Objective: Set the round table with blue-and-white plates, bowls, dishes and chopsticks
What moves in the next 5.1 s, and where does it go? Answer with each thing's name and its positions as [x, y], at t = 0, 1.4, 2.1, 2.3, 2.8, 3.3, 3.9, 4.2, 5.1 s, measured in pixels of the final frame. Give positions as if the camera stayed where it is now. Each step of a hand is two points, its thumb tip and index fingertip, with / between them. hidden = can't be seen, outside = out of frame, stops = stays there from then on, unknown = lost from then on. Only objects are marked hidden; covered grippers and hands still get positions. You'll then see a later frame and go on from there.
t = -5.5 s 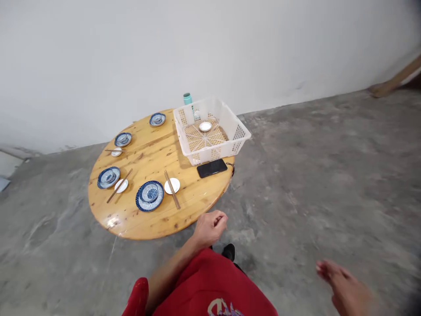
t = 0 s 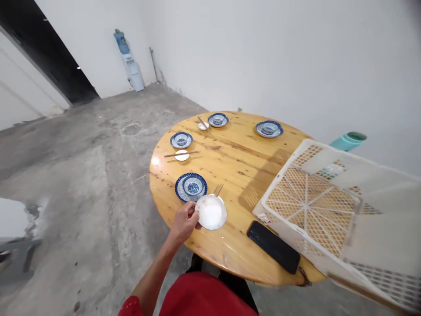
small white dish: [211, 212] [115, 262] [109, 190] [108, 172] [111, 144] [133, 119] hidden hidden [230, 92]
pair of wooden chopsticks: hidden [204, 302] [137, 192] [136, 167] [138, 135] [145, 125] [173, 101] [186, 99] [221, 94]
left hand: [200, 213]/[200, 213] [97, 269]/[104, 264] [100, 190]/[105, 192] [101, 171]/[104, 175] [107, 143]/[108, 147] [131, 116]/[132, 120] unknown

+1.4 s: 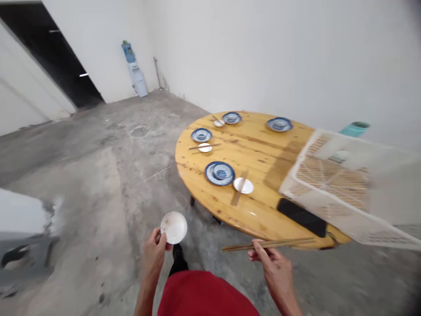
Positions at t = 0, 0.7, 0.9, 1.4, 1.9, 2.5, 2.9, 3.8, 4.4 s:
small white dish: [174, 227] [148, 174] [143, 160] [137, 138] [155, 116] hidden hidden [241, 93] [265, 108]
pair of wooden chopsticks: [268, 244] [180, 172] [172, 154] [166, 129] [169, 121] [190, 100] [202, 99] [234, 95] [243, 99]
left hand: [162, 231]/[162, 230] [142, 173]/[144, 177] [139, 158]/[139, 163] [134, 137]/[134, 141] [153, 113]/[153, 118] unknown
right hand: [254, 241]/[252, 243] [171, 169]/[175, 178] [166, 150]/[169, 159] [162, 126]/[164, 132] [167, 117]/[167, 124] [189, 99]/[188, 102] [202, 97]/[201, 100] [236, 92]/[234, 96] [248, 95]/[245, 101]

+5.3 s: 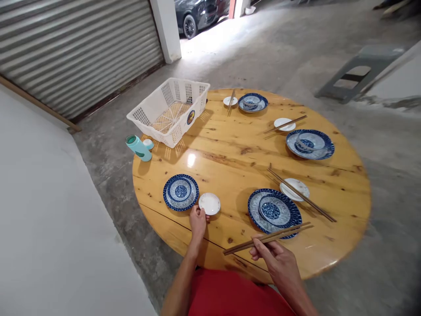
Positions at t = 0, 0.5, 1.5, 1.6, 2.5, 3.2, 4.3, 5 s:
small white dish: [209, 204] [211, 206] [211, 203] [211, 204] [210, 212] [209, 212] [209, 212] [208, 208]
pair of wooden chopsticks: [268, 239] [258, 236] [229, 236] [228, 233] [223, 228] [214, 219] [209, 215] [207, 211]
left hand: [204, 208]/[203, 210] [203, 209]/[204, 209] [203, 208]/[204, 207] [203, 208]/[204, 207] [203, 217]/[203, 217] [204, 246]/[208, 253] [201, 238]/[205, 249] [202, 232]/[204, 238]
right hand: [254, 239]/[251, 242] [242, 236]/[243, 240] [224, 239]/[224, 243] [222, 237]/[223, 241] [216, 232]/[218, 236] [207, 223]/[211, 226] [209, 227]/[209, 230] [212, 222]/[209, 225]

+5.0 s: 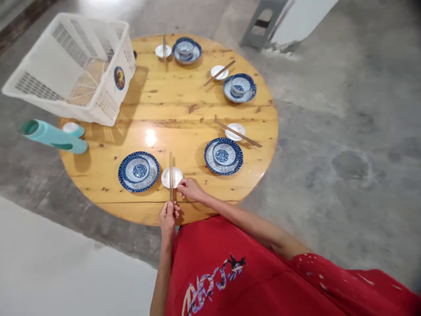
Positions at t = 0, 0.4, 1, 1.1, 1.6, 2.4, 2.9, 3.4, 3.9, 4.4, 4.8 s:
small white dish: [235, 132] [235, 132] [235, 132] [235, 132] [235, 132] [236, 130] [236, 131] [241, 133] stops
pair of wooden chopsticks: [238, 133] [238, 133] [238, 133] [238, 133] [238, 133] [238, 133] [239, 133] [243, 135] [245, 135] [245, 135] [246, 139]
left hand: [172, 200]/[176, 205] [172, 199]/[175, 202] [160, 202]/[163, 204] [156, 205]/[159, 205] [138, 226]/[143, 221] [146, 233]/[149, 228] [148, 229]/[151, 224] [149, 225]/[152, 221] [153, 223]/[155, 219] [151, 227]/[155, 222] [153, 233]/[157, 228]
right hand: [179, 188]/[177, 191] [178, 187]/[176, 190] [205, 175]/[204, 180] [219, 167]/[216, 172] [244, 150]/[244, 154] [235, 139]/[235, 143] [239, 138]/[239, 140] [243, 140]/[240, 143] [243, 141]/[240, 144] [244, 135]/[244, 134] [241, 138]/[242, 137]

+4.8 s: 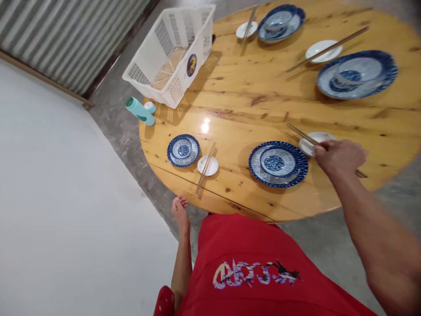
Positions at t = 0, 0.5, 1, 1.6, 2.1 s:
left hand: [178, 199]/[182, 197] [177, 198]/[181, 197] [182, 173]/[186, 177] [200, 168]/[200, 175] [198, 166]/[199, 171]
right hand: [316, 145]/[321, 146] [311, 146]/[322, 145] [356, 161]/[356, 151] [274, 195]/[272, 194] [275, 195]/[269, 193]

